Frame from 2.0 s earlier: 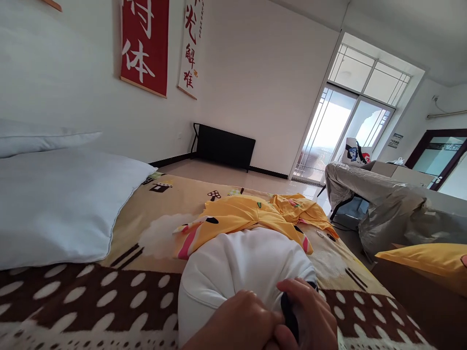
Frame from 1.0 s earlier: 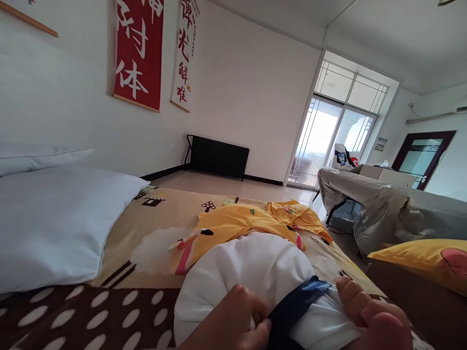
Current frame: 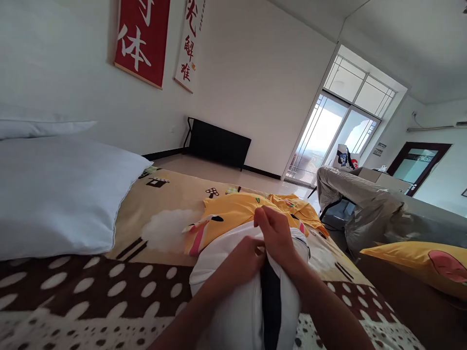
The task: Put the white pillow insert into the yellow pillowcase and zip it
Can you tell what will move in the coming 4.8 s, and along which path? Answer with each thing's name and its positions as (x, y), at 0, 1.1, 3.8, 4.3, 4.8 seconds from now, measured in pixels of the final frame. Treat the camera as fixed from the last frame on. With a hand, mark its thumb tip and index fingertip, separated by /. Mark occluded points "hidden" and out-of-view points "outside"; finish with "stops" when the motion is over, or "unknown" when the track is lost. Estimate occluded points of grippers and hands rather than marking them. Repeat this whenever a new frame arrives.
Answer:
white pillow insert with navy trim: (248, 292) (284, 304) (278, 272) (282, 284) (279, 294)
yellow cartoon-print pillowcase: (237, 209) (237, 209) (237, 209) (240, 220) (244, 221)
left hand: (263, 254)/(267, 258) (299, 250)/(288, 275) (274, 196)/(277, 204) (266, 255)/(264, 251) unknown
right hand: (256, 210)/(259, 231) (321, 249)/(302, 235) (298, 252)/(293, 233) (312, 276)/(306, 252) (302, 282)/(298, 255)

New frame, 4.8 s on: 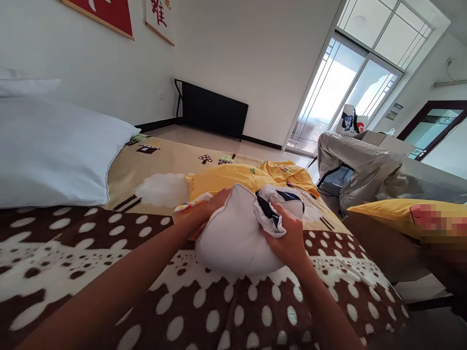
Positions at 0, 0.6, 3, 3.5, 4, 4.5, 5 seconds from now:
white pillow insert with navy trim: (244, 233) (243, 250) (236, 217) (254, 209) (270, 201) (298, 205) (305, 202)
yellow cartoon-print pillowcase: (227, 180) (233, 181) (229, 167) (241, 170) (255, 170) (274, 165) (272, 163)
right hand: (266, 224)/(267, 204) (266, 278)/(268, 243) (243, 196)/(242, 192) unknown

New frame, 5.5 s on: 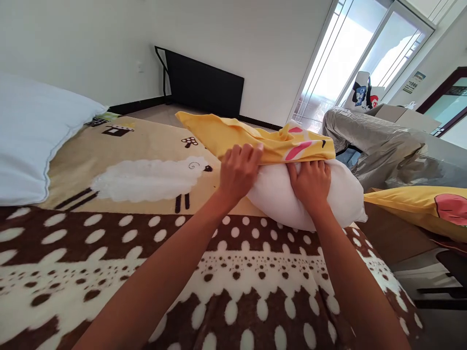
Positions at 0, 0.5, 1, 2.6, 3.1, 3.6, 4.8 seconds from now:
white pillow insert with navy trim: (303, 196) (316, 206) (256, 221) (224, 251) (297, 113) (254, 46) (74, 292)
yellow cartoon-print pillowcase: (259, 142) (265, 146) (34, 35) hidden hidden (355, 134) (258, 138)
left hand: (254, 160)/(259, 148) (250, 168)/(252, 173) (298, 164)/(282, 188) unknown
right hand: (291, 163)/(301, 161) (266, 210)/(271, 189) (256, 185)/(268, 167) (231, 209)/(241, 171) unknown

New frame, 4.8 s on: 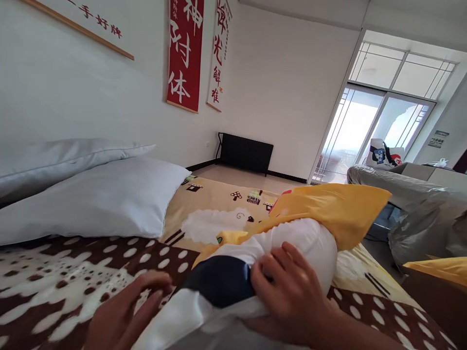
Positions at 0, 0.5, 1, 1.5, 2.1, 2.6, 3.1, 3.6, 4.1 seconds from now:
white pillow insert with navy trim: (255, 272) (264, 283) (271, 293) (262, 279) (261, 252) (273, 272) (270, 260) (267, 250) hidden
yellow cartoon-print pillowcase: (321, 212) (333, 228) (336, 230) (308, 210) (312, 207) (323, 209) (292, 214) (279, 209) (273, 215)

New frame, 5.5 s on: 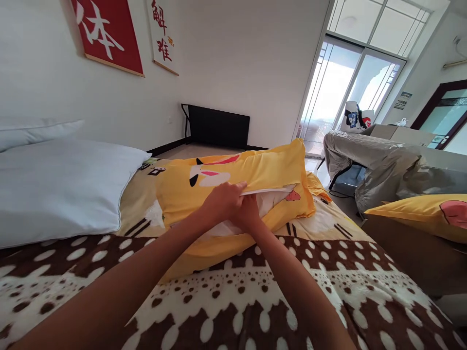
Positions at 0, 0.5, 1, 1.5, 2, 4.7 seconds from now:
white pillow insert with navy trim: (244, 211) (265, 237) (257, 243) (255, 244) (251, 235) hidden
yellow cartoon-print pillowcase: (233, 180) (239, 196) (264, 197) (259, 198) (251, 197) (233, 231)
left hand: (238, 197)/(241, 199) (252, 228)/(257, 232) (268, 201)/(269, 203) (289, 214)/(301, 208) (277, 215)/(280, 218) (238, 168)/(218, 181)
right hand: (228, 211)/(231, 197) (292, 194)/(286, 185) (288, 205)/(282, 206) (310, 213)/(302, 188) (322, 208)/(313, 186) (413, 193)/(412, 194)

